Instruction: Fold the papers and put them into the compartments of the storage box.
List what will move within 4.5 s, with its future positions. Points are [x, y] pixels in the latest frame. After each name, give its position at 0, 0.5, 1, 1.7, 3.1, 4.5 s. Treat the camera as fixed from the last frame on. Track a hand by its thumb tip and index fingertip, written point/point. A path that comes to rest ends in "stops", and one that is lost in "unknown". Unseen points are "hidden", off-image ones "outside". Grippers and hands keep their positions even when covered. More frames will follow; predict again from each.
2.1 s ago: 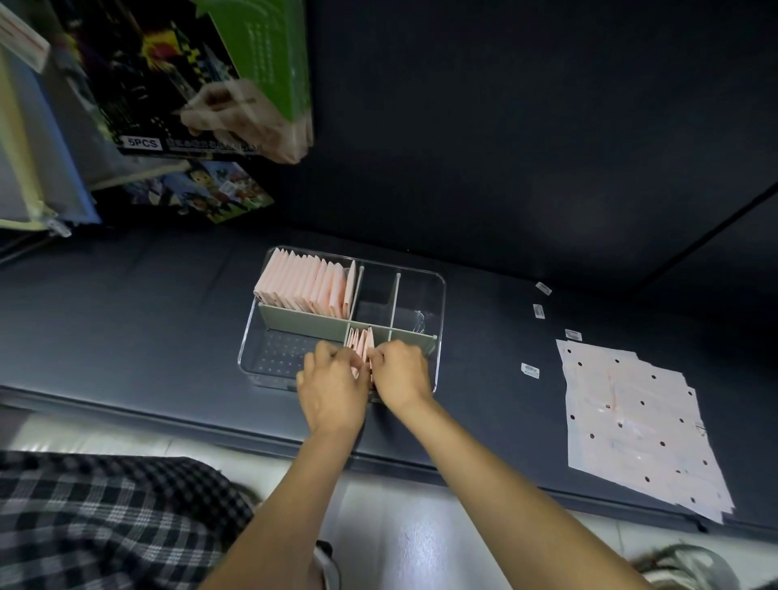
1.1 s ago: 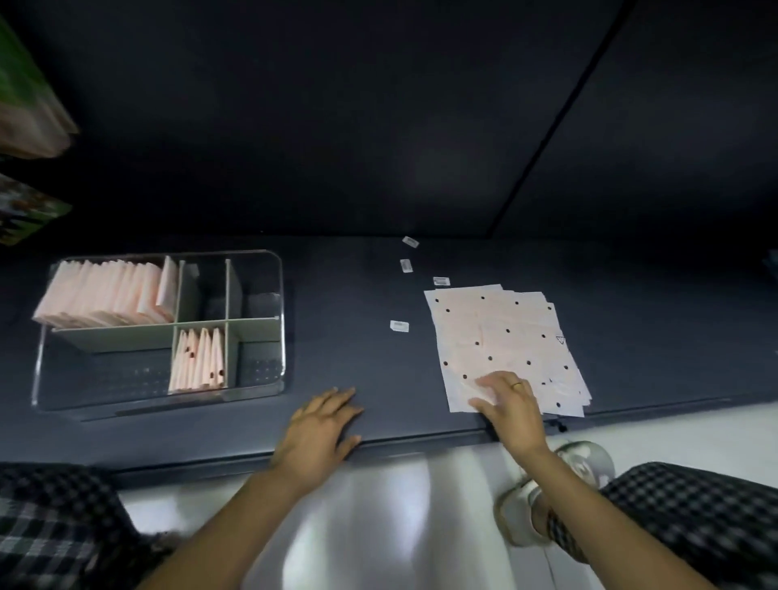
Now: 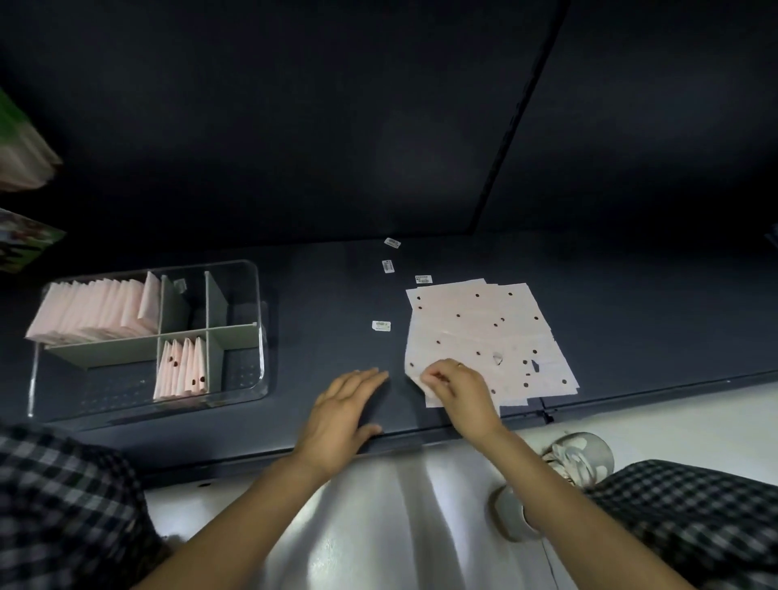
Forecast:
pink polka-dot paper sheet: [477, 341] [380, 390] [376, 390] [373, 384] [385, 369] [375, 366]
left hand: [382, 422]/[386, 366] [343, 401]/[344, 408] [339, 397]/[327, 366] [376, 474]/[376, 408] [356, 382]/[350, 356] [382, 408]/[370, 379]
right hand: [427, 377]/[423, 382] [403, 357]/[388, 366] [408, 370]/[412, 355] [385, 422]/[378, 395] [420, 354]/[427, 363] [424, 386]/[418, 390]

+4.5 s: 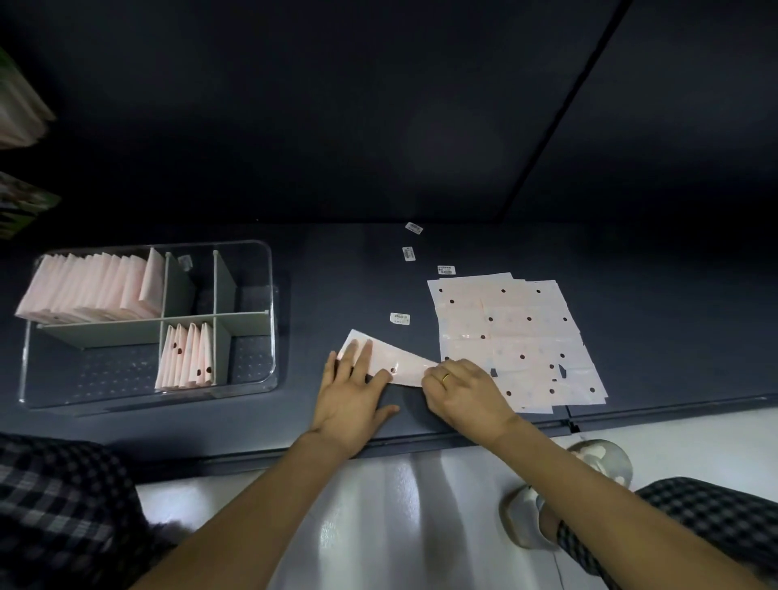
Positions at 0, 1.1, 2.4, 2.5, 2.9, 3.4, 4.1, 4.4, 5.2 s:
pink polka-dot paper sheet: [394, 364] [393, 371] [393, 384] [391, 387] [405, 407] [388, 398] [241, 349] [222, 343] [211, 348]
left hand: [399, 408]/[386, 376] [380, 383]/[366, 375] [399, 419]/[386, 380] [387, 407]/[372, 377] [385, 413]/[382, 405] [365, 401]/[368, 385] [211, 354]/[191, 357] [184, 357]/[185, 363] [194, 354]/[189, 361]
right hand: [445, 388]/[439, 393] [409, 373]/[409, 381] [401, 368]/[404, 356] [403, 371]/[412, 365] [405, 380]/[416, 385] [385, 391]/[378, 357] [240, 341]/[242, 348] [224, 332]/[229, 341] [199, 341]/[216, 358]

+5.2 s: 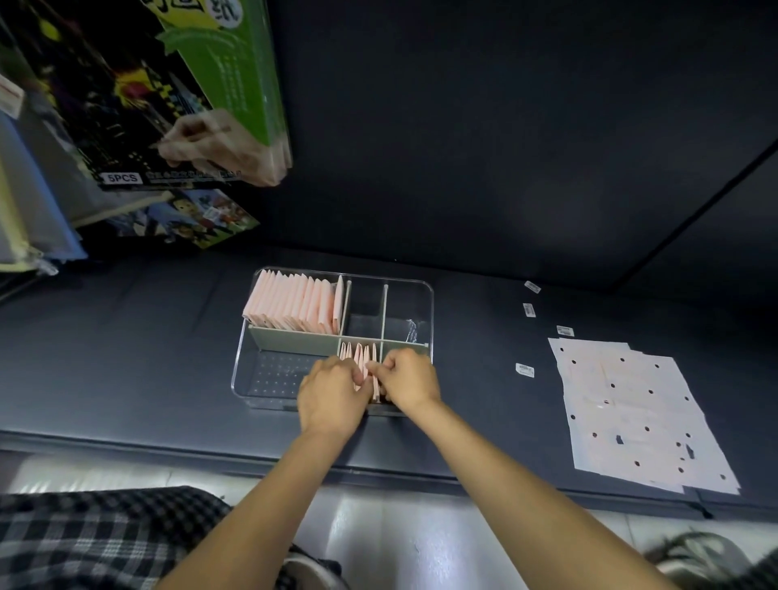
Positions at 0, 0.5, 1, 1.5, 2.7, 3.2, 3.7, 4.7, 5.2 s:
pink polka-dot paper sheet: [638, 415] [638, 415] [638, 415] [635, 417] [533, 432] [529, 430] [531, 428] [528, 428] [526, 419]
left hand: [366, 371]/[359, 378] [448, 383]/[441, 381] [500, 446]/[504, 412] [497, 451]/[504, 412] [495, 420]/[484, 441] [494, 404]/[479, 388] [528, 498]/[519, 427] [521, 479]/[519, 431] [502, 429]/[503, 416]
right hand: [369, 361]/[388, 379] [517, 396]/[526, 391] [639, 458]/[647, 449] [643, 454]/[643, 455] [576, 418]/[564, 418] [568, 426]/[586, 443] [572, 429]/[599, 440] [567, 484]/[573, 468] [569, 447]/[553, 427]

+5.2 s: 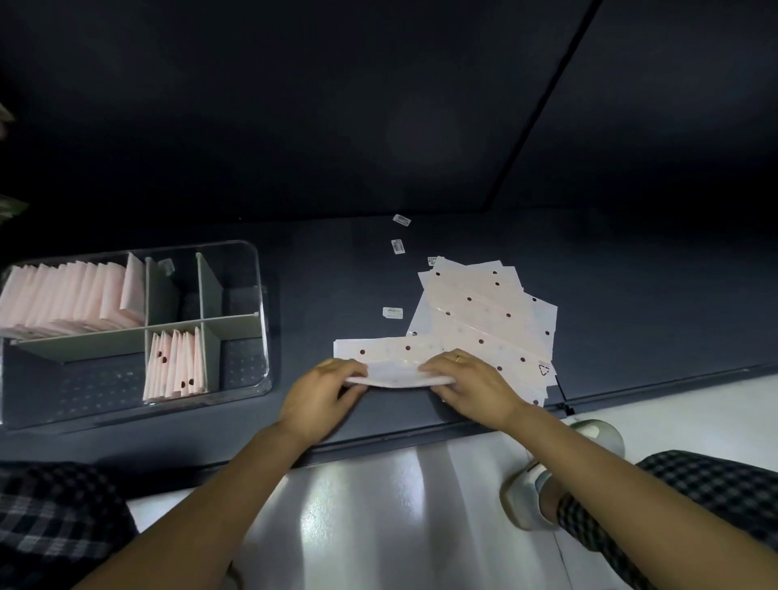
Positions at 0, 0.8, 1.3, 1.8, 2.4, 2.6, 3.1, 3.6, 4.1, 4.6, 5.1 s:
pink polka-dot paper sheet: [393, 365] [390, 354] [386, 355] [393, 355] [373, 369] [370, 384] [369, 382] [370, 374] [368, 375] [366, 382] [368, 400]
left hand: [364, 382]/[366, 368] [408, 393]/[396, 343] [398, 405]/[393, 351] [386, 408]/[393, 360] [382, 420]/[373, 370] [357, 430]/[373, 401] [355, 408]/[357, 401] [349, 389]/[340, 393] [391, 456]/[378, 384] [392, 472]/[385, 396] [358, 414]/[342, 381]
right hand: [436, 383]/[421, 366] [432, 337]/[446, 351] [385, 380]/[385, 338] [427, 367]/[429, 328] [399, 424]/[393, 417] [361, 437]/[359, 437] [384, 403]/[373, 396] [380, 378]/[389, 383] [382, 378]/[390, 379] [358, 351]/[353, 343] [372, 378]/[379, 366]

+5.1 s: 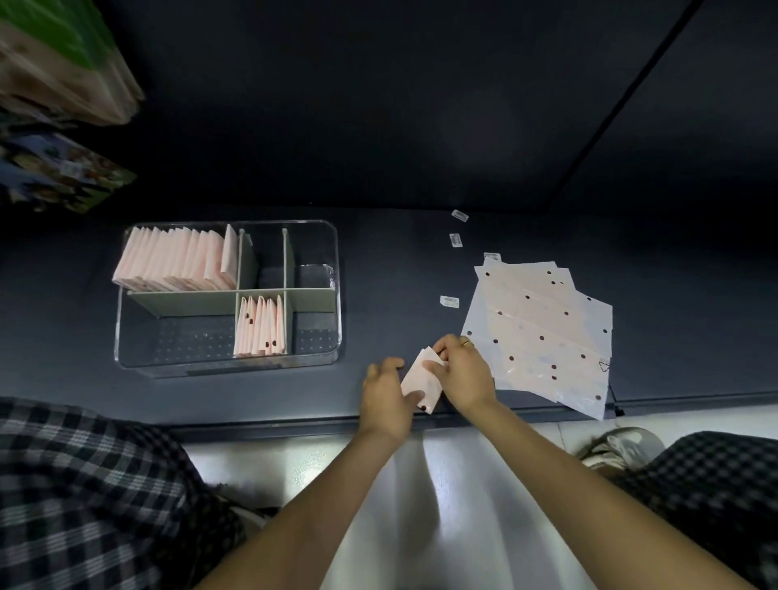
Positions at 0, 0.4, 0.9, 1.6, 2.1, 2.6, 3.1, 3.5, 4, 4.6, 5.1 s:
pink polka-dot paper sheet: [424, 380] [435, 402] [417, 391] [320, 316] [305, 330] [302, 328] stops
pink polka-dot paper sheet: [545, 332] [545, 332] [545, 332] [545, 332] [545, 332] [545, 332] [542, 329] [532, 332] [461, 364] stops
left hand: [416, 391]/[400, 360] [405, 395]/[420, 395] [405, 400]/[396, 397] [280, 340]/[281, 334] [285, 344]/[284, 334] [285, 344]/[294, 327] [372, 355]/[371, 350] [418, 410]/[425, 379] [434, 406]/[431, 405] [425, 364]/[409, 361] [448, 430]/[434, 374]
right hand: [428, 360]/[434, 350] [434, 380]/[423, 352] [434, 373]/[438, 374] [332, 310]/[337, 319] [301, 321]/[302, 333] [301, 336]/[295, 345] [506, 372]/[517, 339] [543, 383]/[534, 384] [463, 383]/[467, 389] [461, 327]/[453, 336] [459, 324]/[450, 332]

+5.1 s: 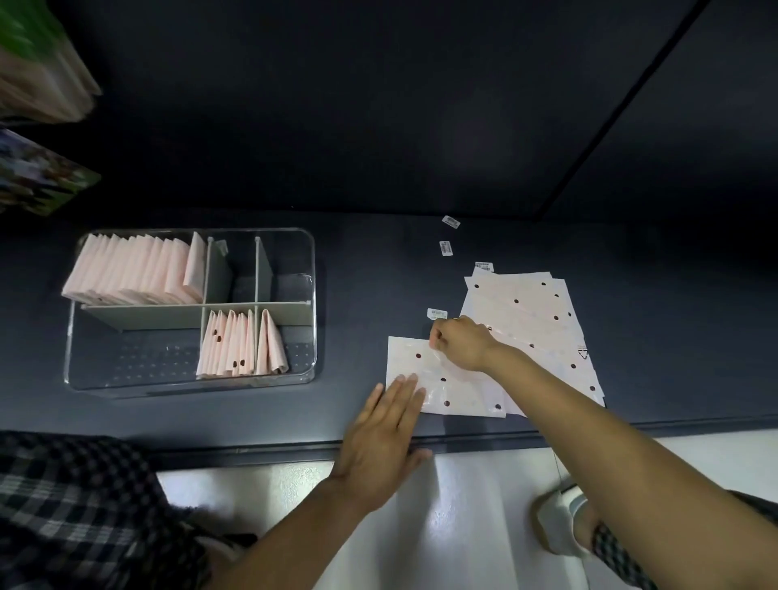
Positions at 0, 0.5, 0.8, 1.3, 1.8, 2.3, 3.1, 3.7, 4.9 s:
pink polka-dot paper sheet: [444, 378] [439, 379] [450, 383] [452, 383] [448, 362] [448, 359] [447, 360] [430, 364] [422, 372]
left hand: [431, 457]/[418, 395] [426, 467]/[429, 400] [427, 467]/[429, 401] [429, 431]/[426, 398] [404, 381]/[395, 368] [448, 399]/[444, 352] [445, 414]/[450, 361] [436, 402]/[432, 380] [434, 441]/[428, 379]
right hand: [447, 339]/[437, 347] [437, 352]/[435, 334] [452, 462]/[458, 420] [493, 423]/[492, 413] [490, 374]/[489, 376] [479, 351]/[484, 348] [474, 374]/[477, 338] [454, 409]/[449, 401] [429, 385]/[437, 380]

